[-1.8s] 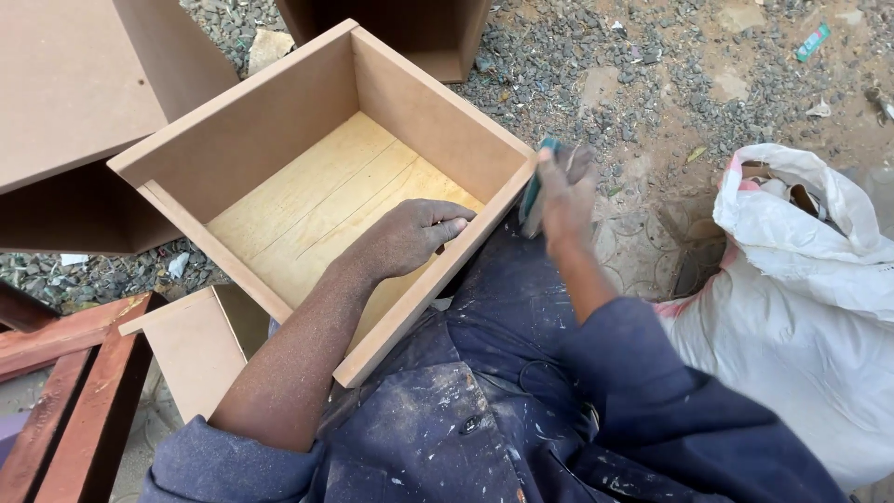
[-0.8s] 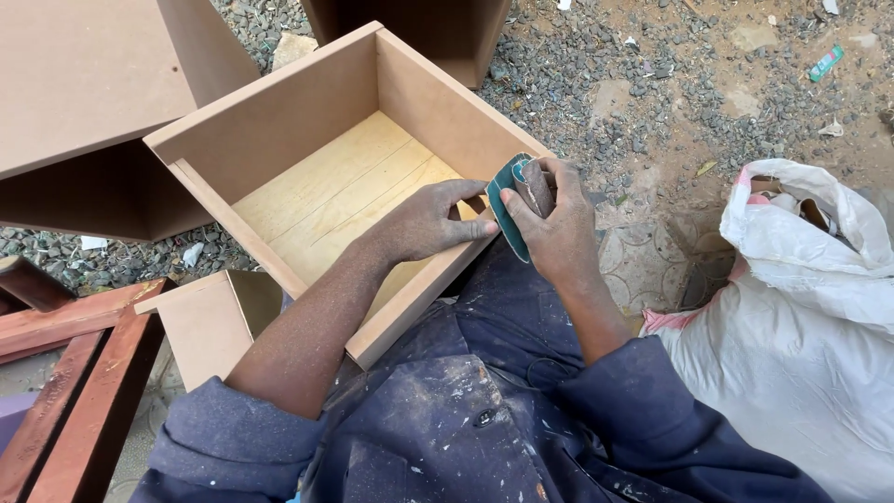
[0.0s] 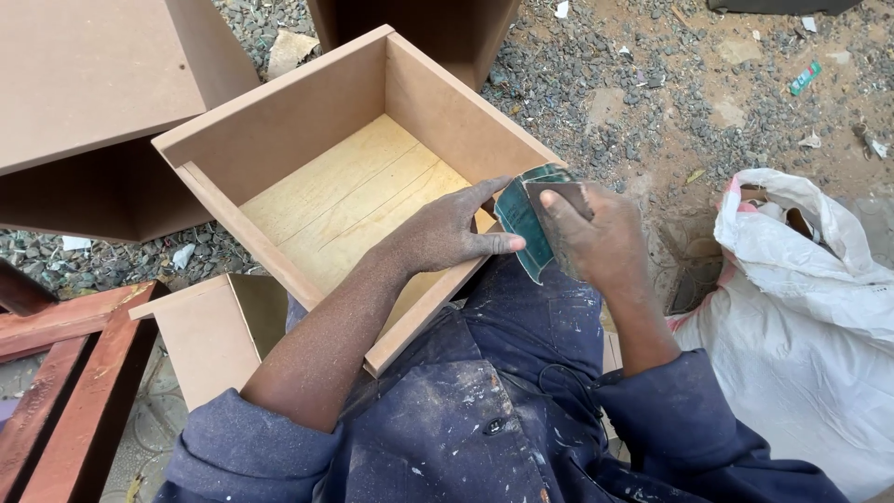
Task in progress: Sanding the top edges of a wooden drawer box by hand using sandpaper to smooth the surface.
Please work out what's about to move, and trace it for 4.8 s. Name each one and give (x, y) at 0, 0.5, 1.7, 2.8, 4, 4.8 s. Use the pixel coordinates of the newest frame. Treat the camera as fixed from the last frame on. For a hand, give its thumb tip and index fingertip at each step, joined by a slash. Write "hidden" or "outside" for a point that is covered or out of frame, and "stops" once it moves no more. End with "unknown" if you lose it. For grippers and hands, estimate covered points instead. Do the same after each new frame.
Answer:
folded dark sandpaper with teal backing: (542, 218) (523, 220) (615, 146) (503, 161) (535, 152) (548, 201)
smaller folded piece of dark sandpaper: hidden hidden (480, 163) (497, 213) hidden hidden
left hand: (524, 246)/(504, 182) (487, 176)/(509, 181) (475, 163)/(474, 150) (485, 175)/(474, 181) (492, 163)/(496, 164) (520, 218)/(507, 218)
right hand: (550, 196)/(557, 209) (555, 180)/(547, 188) (647, 148)/(664, 149) (549, 173)/(545, 175) (578, 174)/(586, 161) (545, 214)/(547, 175)

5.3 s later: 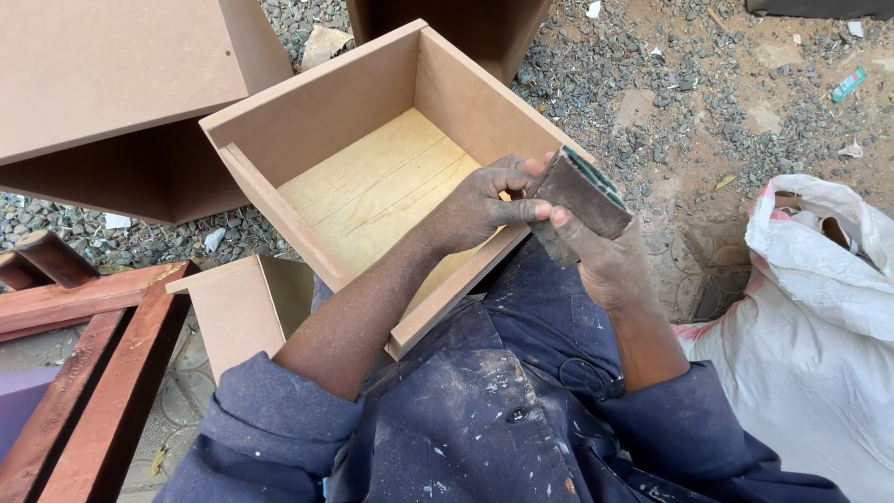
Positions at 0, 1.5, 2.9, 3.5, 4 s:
folded dark sandpaper with teal backing: (578, 204) (613, 183) (560, 252) (561, 250) (544, 272)
left hand: (549, 215)/(536, 214) (497, 142)/(516, 185) (517, 228)/(506, 242) stops
right hand: (554, 219)/(549, 161) (604, 197)/(617, 176) (528, 218)/(561, 217) (528, 221)/(556, 224) (513, 238)/(547, 241)

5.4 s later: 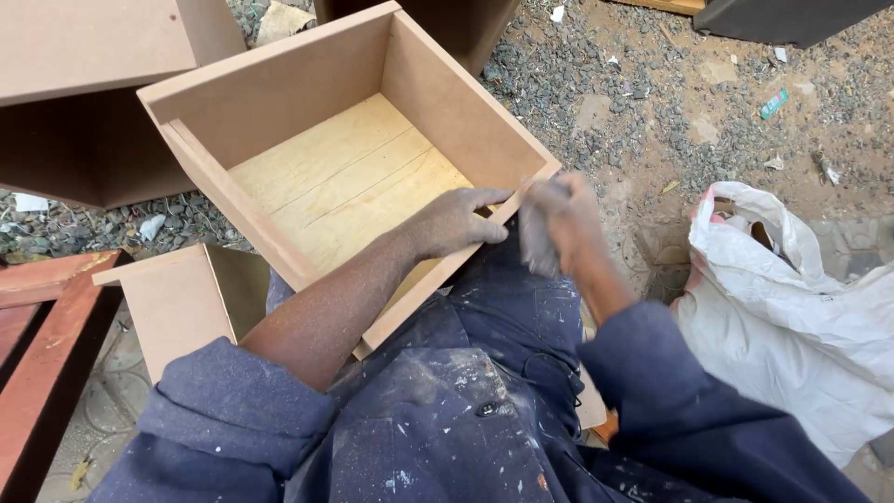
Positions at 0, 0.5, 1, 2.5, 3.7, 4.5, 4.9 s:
wooden drawer box with pale plywood bottom: (355, 168) (353, 162) (354, 179) (360, 237) (372, 213) (368, 178) (370, 179)
folded dark sandpaper with teal backing: (541, 226) (569, 200) (534, 205) (473, 299) (555, 330) (504, 232) (515, 208)
left hand: (502, 237)/(511, 196) (495, 249)/(508, 203) (492, 241)/(502, 208) (423, 307)/(381, 340) (478, 305)/(438, 324) (475, 294)/(452, 284) (465, 283)/(453, 267)
right hand: (518, 182)/(542, 185) (557, 163)/(582, 173) (535, 160)/(557, 177) (482, 266)/(490, 245) (589, 286)/(581, 274) (504, 181)/(529, 180) (495, 161)/(508, 164)

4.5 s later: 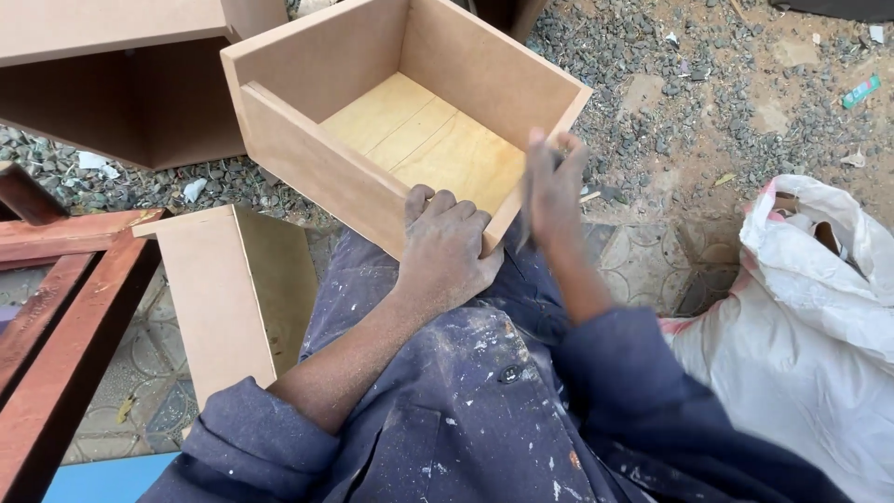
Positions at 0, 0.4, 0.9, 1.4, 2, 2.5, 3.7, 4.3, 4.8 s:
wooden drawer box with pale plywood bottom: (405, 126) (407, 126) (396, 126) (398, 127) (399, 133) (401, 144) (400, 130) (392, 128) (392, 123)
folded dark sandpaper with teal backing: (532, 189) (544, 167) (529, 167) (511, 215) (578, 147) (565, 165) (541, 182) (569, 170) (533, 180)
left hand: (501, 243)/(480, 232) (492, 230)/(481, 217) (491, 231)/(486, 218) (488, 233)/(486, 219) (496, 231)/(484, 212) (507, 272)/(460, 218) (504, 276)/(477, 212) (498, 251)/(478, 233) (498, 233)/(480, 213)
right hand: (536, 133)/(559, 139) (528, 117)/(540, 124) (519, 121)/(554, 115) (496, 162)/(533, 148) (549, 162)/(568, 113) (564, 163)/(531, 163) (536, 186)/(519, 175) (553, 181)/(539, 157) (493, 141)/(520, 82)

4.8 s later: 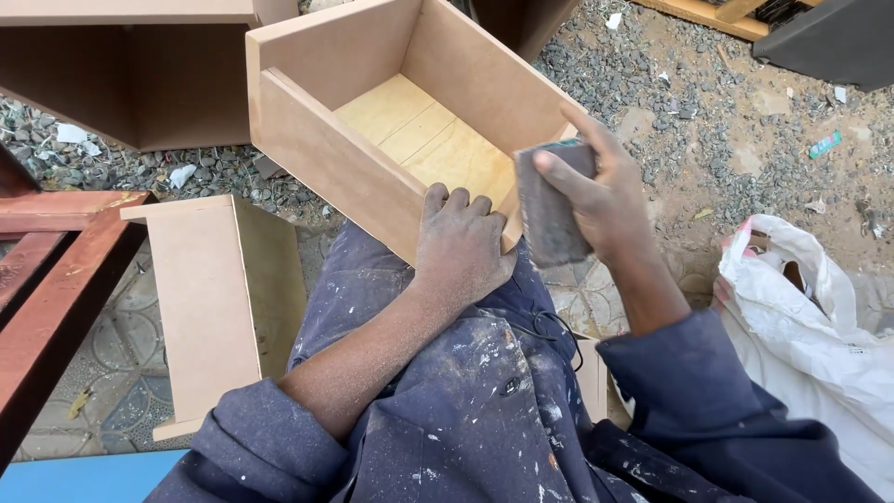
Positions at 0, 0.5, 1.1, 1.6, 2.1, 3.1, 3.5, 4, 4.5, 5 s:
folded dark sandpaper with teal backing: (555, 203) (517, 169) (498, 203) (528, 158) (518, 167) (556, 146) (494, 178) (520, 171) (541, 192) (511, 228)
left hand: (509, 249)/(493, 227) (510, 254)/(491, 235) (529, 250)/(488, 250) (503, 249)/(487, 242) (505, 253)/(489, 245) (502, 244)/(491, 240) (506, 255)/(487, 236) (524, 270)/(495, 227) (503, 266)/(474, 178) (505, 271)/(459, 154)
right hand: (523, 160)/(552, 106) (517, 138)/(537, 140) (501, 157)/(522, 158) (533, 121)/(557, 123) (526, 126)/(546, 135) (568, 106)/(572, 114) (472, 188)/(485, 161) (508, 181)/(517, 169) (569, 201)/(517, 191) (521, 252)/(500, 248)

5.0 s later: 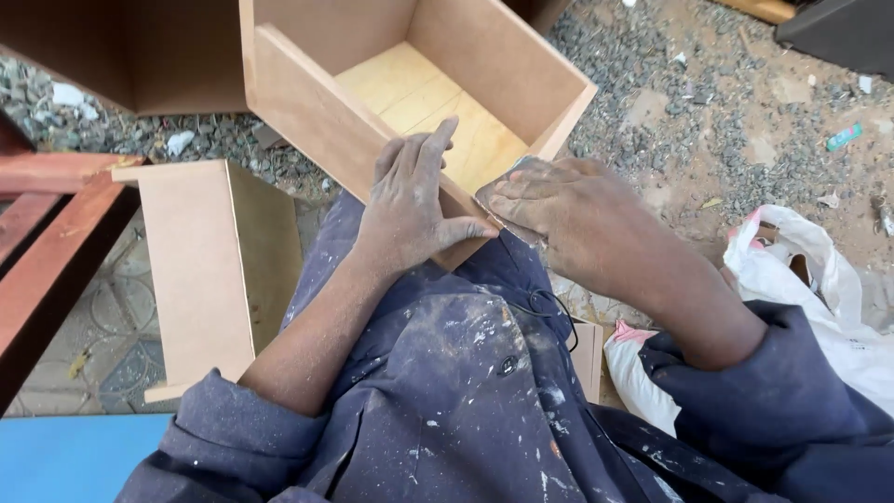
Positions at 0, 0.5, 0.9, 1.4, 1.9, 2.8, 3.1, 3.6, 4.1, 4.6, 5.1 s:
wooden drawer box with pale plywood bottom: (413, 106) (407, 108) (410, 103) (418, 107) (435, 112) (457, 108) (462, 102) (449, 93) (423, 94) (409, 94) (408, 99)
folded dark sandpaper with teal backing: (506, 196) (540, 153) (514, 195) (517, 189) (536, 179) (580, 258) (574, 253) (560, 289) (589, 240) (570, 186) (579, 165)
left hand: (500, 242)/(452, 119) (499, 247)/(455, 130) (495, 247)/(474, 171) (495, 246)/(483, 206) (502, 257)/(490, 208) (508, 252)/(528, 188) (517, 235)/(528, 215) (519, 236)/(527, 184) (497, 227)/(493, 190) (496, 223)/(477, 195) (495, 231)/(480, 214)
right hand: (515, 220)/(495, 217) (551, 143)/(541, 156) (549, 247)/(501, 171) (503, 232)/(513, 182) (519, 245)/(533, 169) (575, 280)/(594, 252) (580, 278)/(602, 256) (568, 277)/(561, 256) (599, 217)/(592, 203) (562, 161)/(567, 114) (544, 148)/(574, 119)

